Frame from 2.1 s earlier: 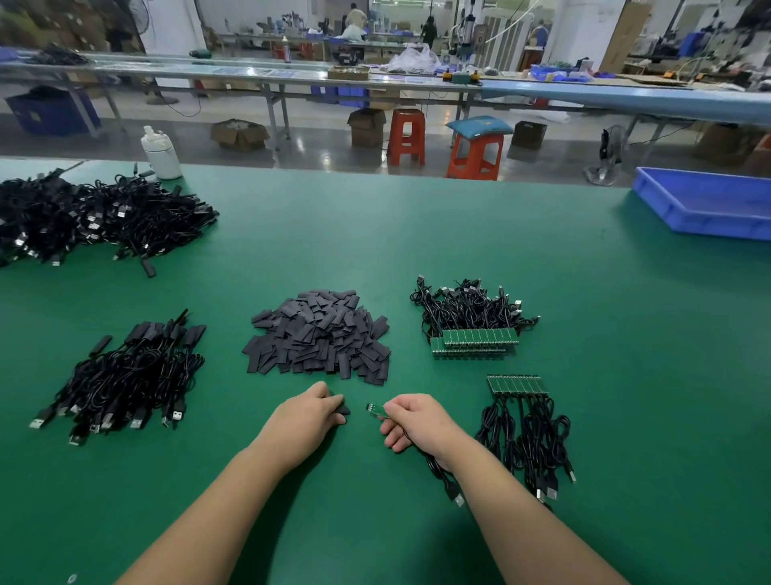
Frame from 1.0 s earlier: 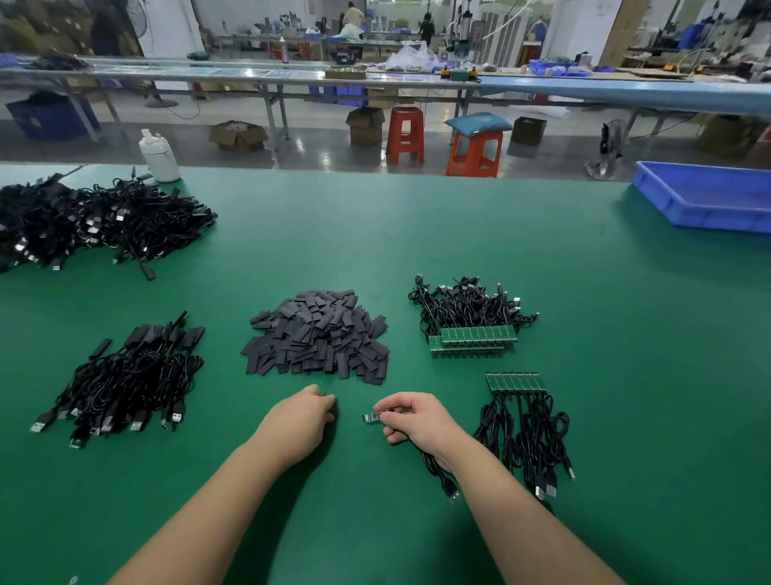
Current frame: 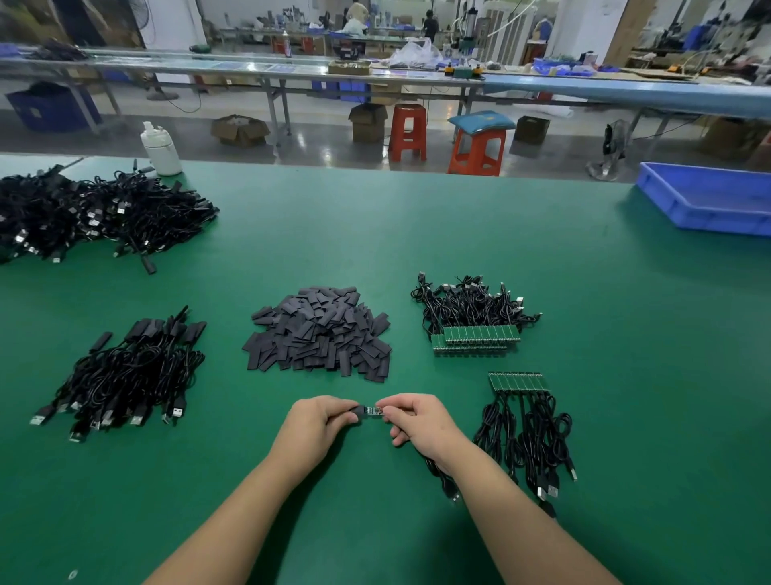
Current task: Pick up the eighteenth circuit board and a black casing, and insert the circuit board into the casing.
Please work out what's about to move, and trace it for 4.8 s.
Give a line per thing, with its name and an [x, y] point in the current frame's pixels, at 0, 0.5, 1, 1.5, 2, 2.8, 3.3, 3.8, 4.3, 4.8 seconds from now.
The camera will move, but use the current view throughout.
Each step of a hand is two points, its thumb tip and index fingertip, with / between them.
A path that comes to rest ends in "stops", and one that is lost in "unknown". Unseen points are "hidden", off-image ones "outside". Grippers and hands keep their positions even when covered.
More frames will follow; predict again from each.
flat black casing: [358, 413] [360, 413] [359, 412] [364, 410] [366, 408] [364, 408] [364, 410] [362, 410] [367, 409] [373, 412]
left hand: [355, 415]/[360, 407] [356, 414]/[361, 404] [355, 414]/[360, 405] [361, 410]/[363, 406] [363, 407]/[370, 398] [359, 407]/[364, 398] [361, 406]/[362, 401] [357, 404]/[358, 401] [363, 410]/[369, 400] [373, 409]/[379, 404]

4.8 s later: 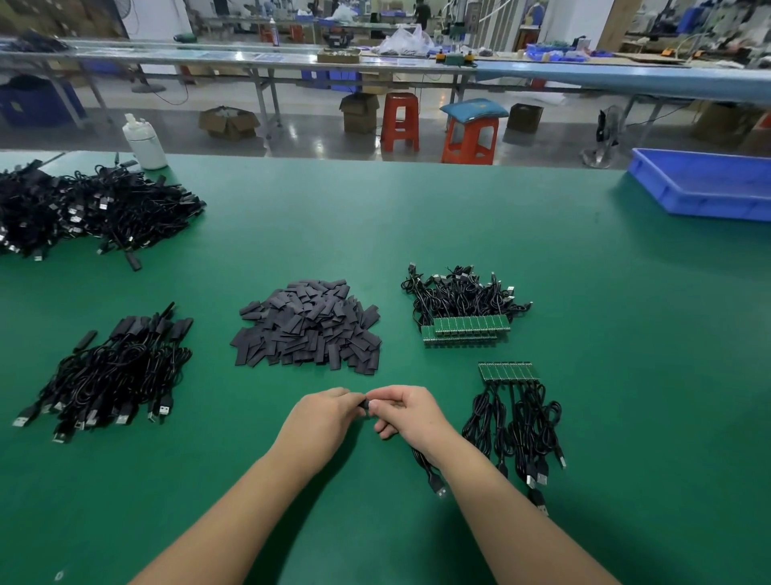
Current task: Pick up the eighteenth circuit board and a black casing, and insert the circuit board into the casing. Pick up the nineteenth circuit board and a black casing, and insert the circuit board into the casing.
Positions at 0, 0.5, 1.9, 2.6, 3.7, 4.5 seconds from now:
black USB cable with small circuit board: [418, 455] [417, 454] [413, 450] [414, 451] [374, 397] [349, 382]
flat black casing: [363, 405] [363, 404] [367, 400] [367, 401] [394, 348] [383, 340]
left hand: [362, 403]/[368, 397] [358, 404]/[366, 395] [353, 409]/[364, 399] [345, 410]/[363, 394] [360, 414]/[365, 418] [333, 394]/[334, 389]
right hand: [370, 407]/[365, 400] [371, 407]/[362, 402] [375, 405]/[374, 405] [371, 403]/[371, 402] [382, 355]/[378, 354] [382, 352]/[413, 325]

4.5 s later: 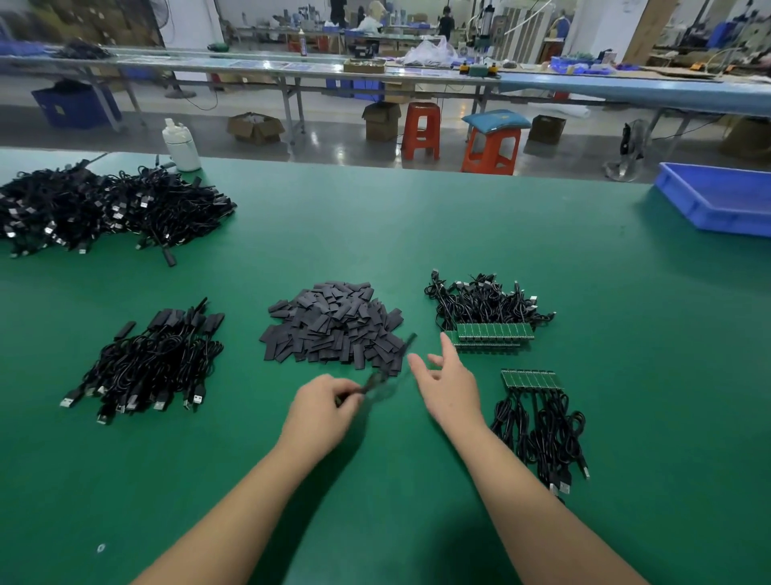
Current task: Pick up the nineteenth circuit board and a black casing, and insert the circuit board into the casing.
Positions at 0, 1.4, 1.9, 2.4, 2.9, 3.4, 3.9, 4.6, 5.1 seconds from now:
green circuit board strip with cables: [537, 420] [533, 424] [507, 430] [468, 421] [474, 425] [481, 421] [492, 419] [500, 410] [498, 413]
black USB cable with small circuit board: hidden [495, 433] [465, 435] [418, 431] [416, 449] [433, 430] [439, 424] [378, 443] [371, 437]
left hand: [359, 392]/[360, 387] [394, 407]/[400, 393] [398, 400]/[402, 393] [437, 373]/[432, 365] [434, 373]/[428, 397] [419, 364]/[424, 381] [422, 383]/[431, 392] [398, 377]/[401, 389] [390, 376]/[393, 388]
right hand: [408, 354]/[438, 329] [509, 375]/[508, 360] [467, 373]/[468, 377] [440, 358]/[441, 364] [445, 361]/[444, 371] [460, 356]/[455, 363] [460, 358]/[486, 361] [485, 359]/[509, 350] [472, 390]/[460, 373]

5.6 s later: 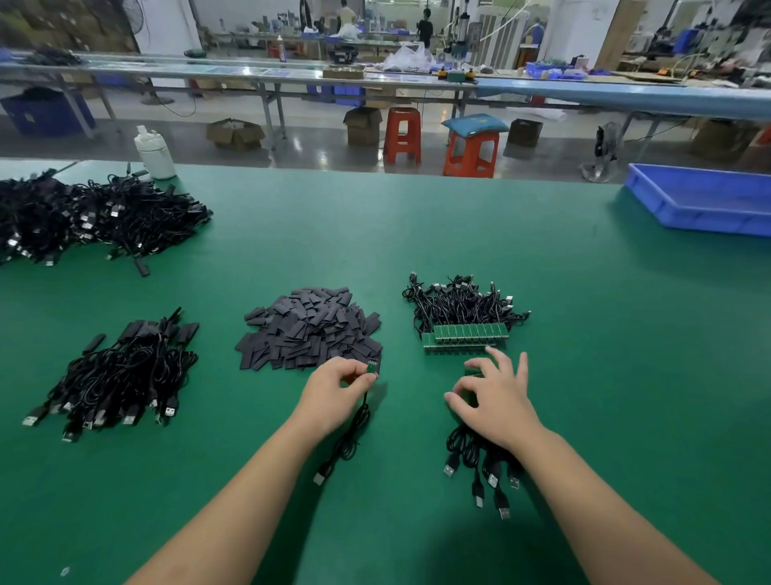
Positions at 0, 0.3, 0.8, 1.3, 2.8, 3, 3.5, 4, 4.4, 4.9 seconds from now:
green circuit board strip with cables: [482, 439] [495, 413] stops
black USB cable with small circuit board: [354, 429] [381, 431] [388, 451] [393, 459] [396, 462] [399, 464] stops
left hand: [372, 375]/[369, 385] [382, 374]/[378, 380] [326, 372]/[326, 359] [317, 393]/[312, 380] [337, 411]/[337, 402] [335, 416]/[338, 410] [331, 411]/[332, 399] [339, 408]/[342, 397] [342, 412]/[346, 396] [345, 414]/[351, 399]
right hand: [445, 392]/[453, 401] [379, 373]/[370, 371] [377, 391]/[364, 399] [378, 398]/[372, 419] [374, 401]/[368, 421] [368, 407]/[358, 406] [367, 413]/[360, 404] stops

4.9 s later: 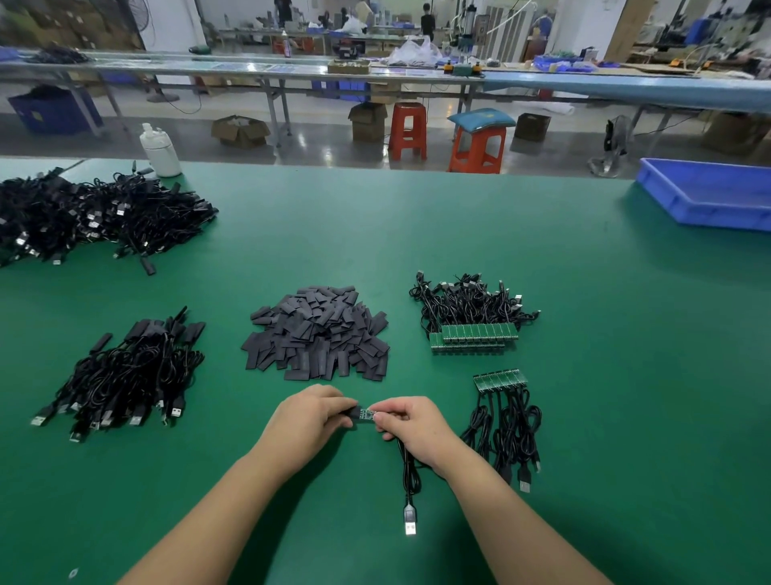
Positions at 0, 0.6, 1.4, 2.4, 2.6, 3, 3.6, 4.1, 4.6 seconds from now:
black USB cable with small circuit board: [410, 470] [412, 471] [409, 469] [391, 463] [392, 461] [385, 454] [387, 456] [392, 395] [378, 403]
flat black casing: [353, 413] [353, 411] [362, 413] [367, 414] [369, 413] [370, 407] [390, 375] [406, 348] [389, 349]
left hand: [352, 416]/[358, 400] [351, 415]/[356, 402] [364, 412]/[369, 402] [364, 414]/[373, 407] [366, 411]/[376, 405] [367, 402]/[371, 401] [345, 414]/[366, 401] [377, 406]/[379, 409] [362, 425]/[367, 426]
right hand: [375, 418]/[369, 409] [373, 418]/[368, 409] [370, 419]/[368, 409] [374, 416]/[366, 422] [376, 416]/[367, 423] [377, 412]/[372, 430] [372, 413]/[371, 430] [393, 368]/[388, 370] [388, 362]/[397, 336]

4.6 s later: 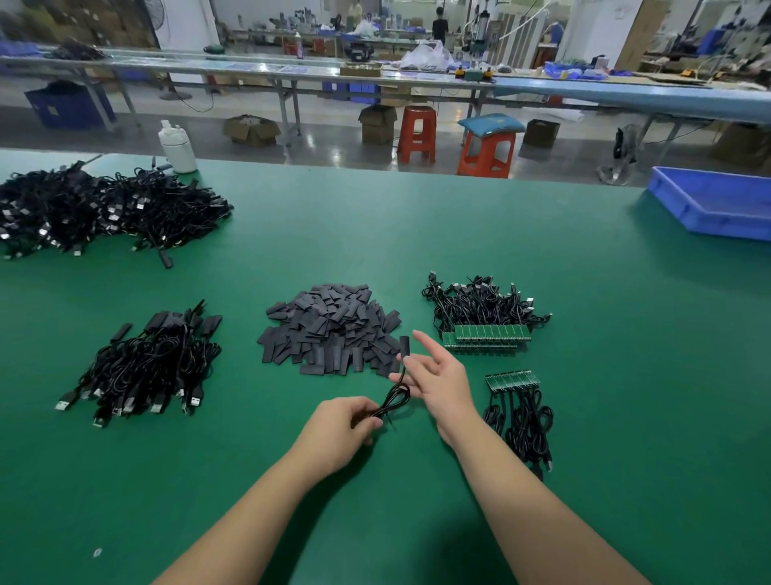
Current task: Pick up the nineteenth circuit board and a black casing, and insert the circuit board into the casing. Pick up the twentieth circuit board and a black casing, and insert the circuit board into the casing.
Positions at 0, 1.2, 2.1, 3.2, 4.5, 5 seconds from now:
green circuit board strip with cables: [519, 415] [519, 415] [519, 415] [438, 422] [440, 437] [447, 439]
black USB cable with small circuit board: [394, 398] [200, 339] hidden hidden hidden hidden
flat black casing: [405, 346] [212, 322] hidden hidden hidden hidden
black USB cable with small circuit board: hidden hidden hidden [407, 443] [396, 457] [392, 447]
left hand: [378, 419]/[383, 420] [194, 345]/[187, 346] [396, 395]/[394, 372] [415, 388]/[414, 381] [412, 398]/[401, 419] [405, 395]/[408, 407]
right hand: [404, 359]/[413, 334] [407, 413]/[408, 385] [414, 412]/[410, 389] [427, 379]/[424, 367] [414, 379]/[419, 387] [416, 384]/[434, 374]

